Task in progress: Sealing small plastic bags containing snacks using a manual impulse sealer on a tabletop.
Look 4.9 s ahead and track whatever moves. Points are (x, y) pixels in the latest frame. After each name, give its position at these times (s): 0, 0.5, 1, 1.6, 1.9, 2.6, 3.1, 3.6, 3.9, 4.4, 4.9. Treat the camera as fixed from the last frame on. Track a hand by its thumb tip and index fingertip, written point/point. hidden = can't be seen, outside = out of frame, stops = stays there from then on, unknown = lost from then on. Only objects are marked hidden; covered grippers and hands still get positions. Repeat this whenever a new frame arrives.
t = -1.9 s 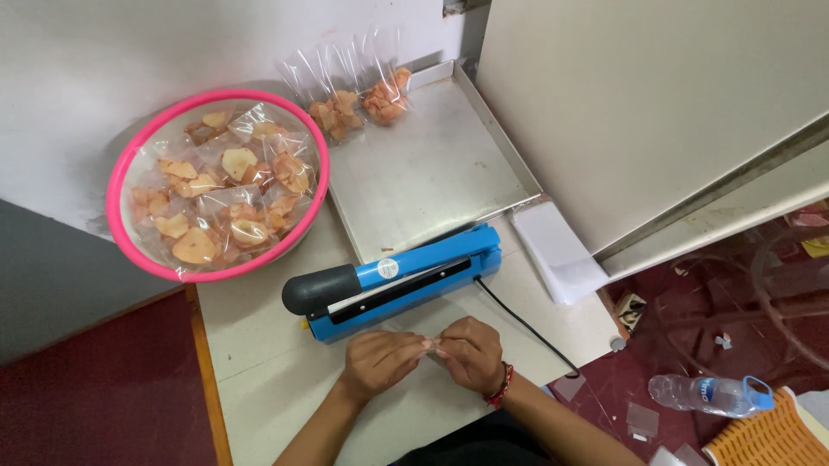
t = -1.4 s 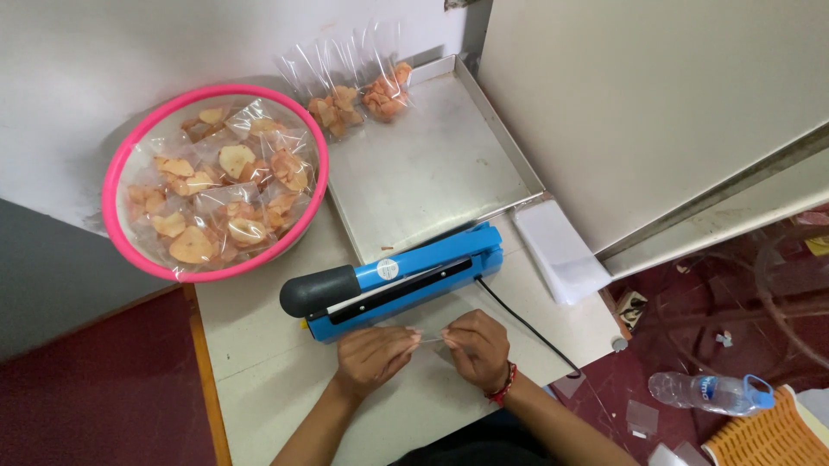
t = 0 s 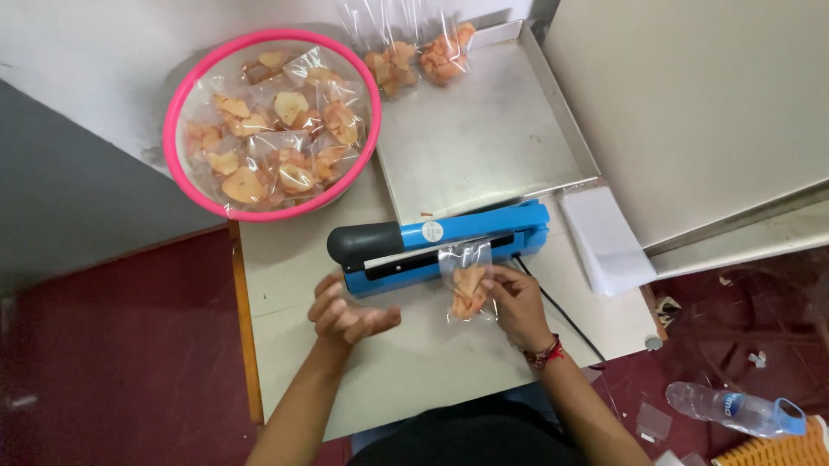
left hand: (403, 308)/(377, 316) (385, 289)/(357, 268) (376, 279)/(360, 252) (382, 295)/(363, 257) (366, 291)/(365, 259) (364, 278)/(365, 261) (364, 275)/(365, 262) (365, 274)/(366, 263) (364, 274)/(365, 263) (369, 276)/(366, 261) (377, 274)/(368, 252)
right hand: (477, 279)/(475, 272) (484, 269)/(482, 261) (486, 267)/(485, 258) (486, 268)/(484, 260) (487, 267)/(484, 259) (484, 266)/(482, 258) (486, 264)/(482, 259) (486, 265)/(481, 260) stops

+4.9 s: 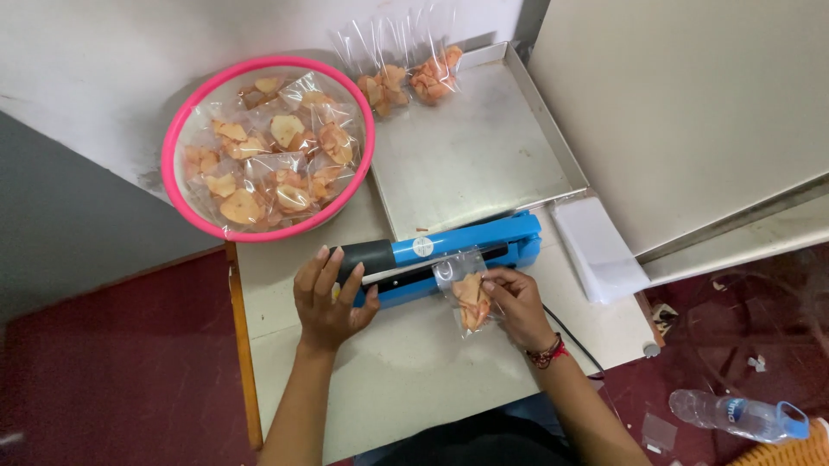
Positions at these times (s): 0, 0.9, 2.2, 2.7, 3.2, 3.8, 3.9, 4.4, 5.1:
clear bag of chips: (468, 294) (474, 290) (454, 330) (451, 323) (450, 328) (452, 323) stops
left hand: (374, 286)/(365, 265) (433, 315)/(440, 300) (453, 335)/(447, 329) (445, 331)/(437, 324) (446, 327)/(435, 324) (457, 347)/(436, 308) (454, 332)/(440, 308) (450, 341)/(446, 324) (445, 343)/(441, 323)
right hand: (481, 282)/(478, 275) (489, 281)/(486, 278) (464, 334)/(459, 322) (461, 327)/(461, 321) (460, 319)/(470, 321) (468, 324)/(489, 330) (470, 326)/(491, 331) (491, 333)/(479, 334) (490, 317)/(478, 322)

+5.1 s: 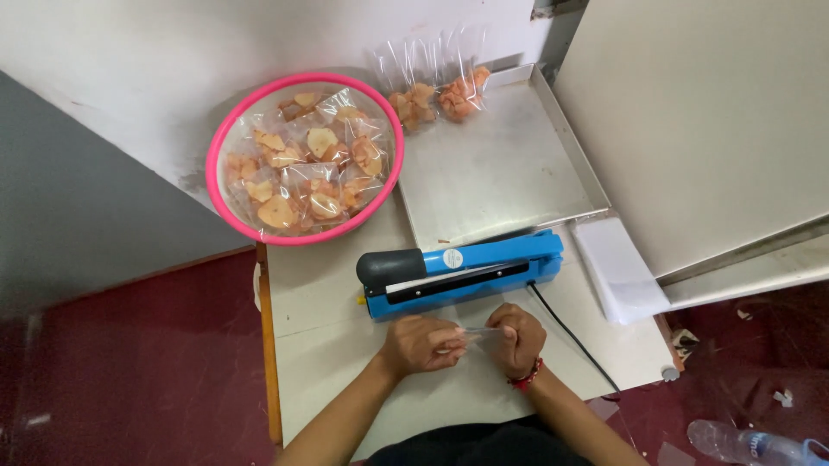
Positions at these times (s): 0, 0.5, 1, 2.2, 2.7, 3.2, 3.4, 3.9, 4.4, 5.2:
clear bag of chips: (477, 337) (473, 354) (221, 225) (323, 158) stops
clear bag of chips: (460, 95) (460, 95) (460, 95) (458, 95) (462, 93) (533, 115) (539, 223) (491, 330) (484, 333) (485, 318)
left hand: (465, 351)/(462, 332) (454, 368)/(450, 355) (228, 236)/(195, 224) (338, 289)/(354, 263) (344, 323)/(354, 289) (421, 349)/(414, 329) (474, 345)/(477, 305) (488, 326)/(496, 311) (468, 322)/(483, 330) (461, 296)/(476, 303)
right hand: (510, 329)/(498, 334) (527, 328)/(505, 336) (510, 340)/(491, 340) (479, 86)/(468, 70) (488, 71)/(474, 57) (556, 78)/(569, 73) (560, 186)/(575, 170) (506, 306)/(508, 284) (496, 312)/(491, 318) (497, 286)/(492, 295)

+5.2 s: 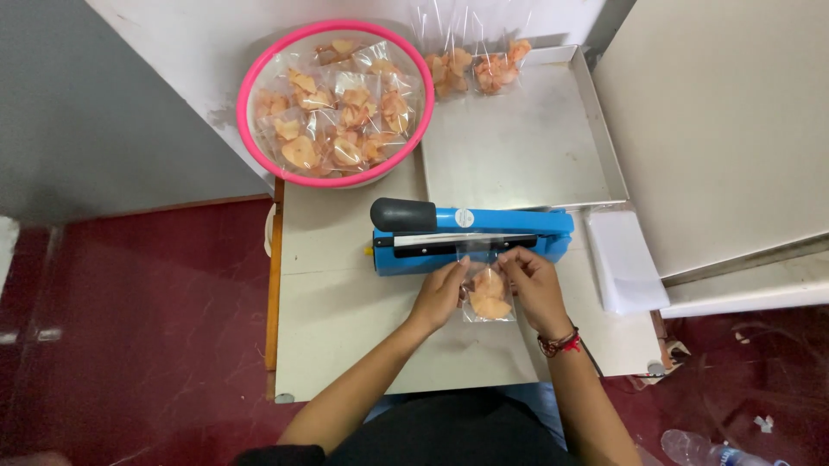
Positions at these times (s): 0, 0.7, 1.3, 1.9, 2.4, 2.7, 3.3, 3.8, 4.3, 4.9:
left hand: (467, 260)/(481, 271) (477, 276)/(472, 279) (407, 242)/(410, 206) (390, 257)/(402, 217) (403, 250)/(409, 213) (409, 248)/(404, 211) (400, 251)/(397, 222) (400, 252)/(396, 223) (395, 251)/(393, 228) (394, 249)/(393, 228)
right hand: (504, 257)/(497, 265) (496, 274)/(493, 273) (500, 271)/(498, 270) stops

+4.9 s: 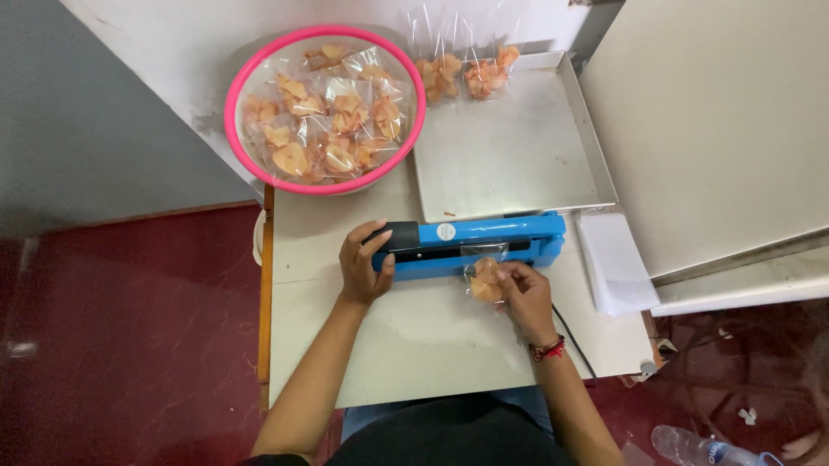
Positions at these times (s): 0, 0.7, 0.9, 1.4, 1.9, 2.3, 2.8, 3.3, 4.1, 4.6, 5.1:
clear bag of chips: (486, 276) (485, 275) (485, 276) (485, 276) (486, 275) (488, 278) (475, 283) (476, 284) (484, 279) (478, 290) (478, 297)
left hand: (391, 256)/(390, 235) (390, 256)/(389, 236) (389, 256)/(388, 235) (390, 257)/(389, 236) (393, 257)/(390, 234) (403, 255)/(396, 220) (425, 294)/(412, 280) (464, 279)/(465, 254) (468, 290)/(474, 278) (476, 295)/(476, 292) (472, 296)/(472, 293)
right hand: (497, 270)/(494, 270) (492, 272)/(488, 278) (492, 271)/(489, 281) (491, 272)/(490, 281) (488, 274)/(488, 276) (489, 274)/(489, 278) (479, 288)/(480, 288) (472, 295)/(479, 289) (489, 284)/(484, 283) (483, 288)/(480, 284) (493, 295)/(490, 293)

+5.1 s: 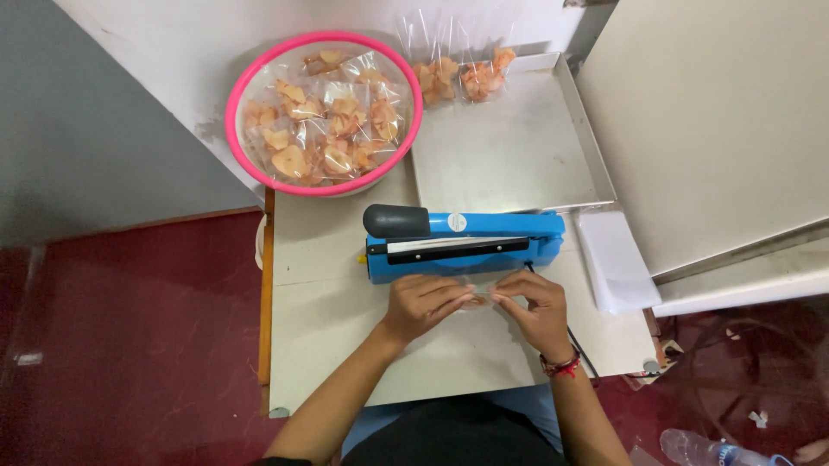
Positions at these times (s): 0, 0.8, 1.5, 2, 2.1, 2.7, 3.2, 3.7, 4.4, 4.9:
clear bag of chips: (477, 295) (482, 296) (490, 279) (490, 278) (489, 278) (491, 276) (489, 277) (490, 278) (492, 279) (482, 284)
left hand: (470, 294)/(471, 292) (472, 278)/(467, 267) (413, 261)/(407, 223) (403, 261)/(400, 229) (395, 261)/(400, 229) (379, 246)/(396, 232) (379, 246)/(397, 231) (380, 247)/(397, 232) (402, 245)/(402, 216) (429, 281)/(428, 262)
right hand: (492, 293)/(489, 291) (488, 305)/(494, 280) (506, 275)/(506, 260) (506, 275)/(504, 260) (506, 274)/(504, 260) (505, 273)/(502, 259) (505, 274)/(504, 260) (506, 273)/(503, 259) (506, 275)/(501, 260) (488, 283)/(487, 262)

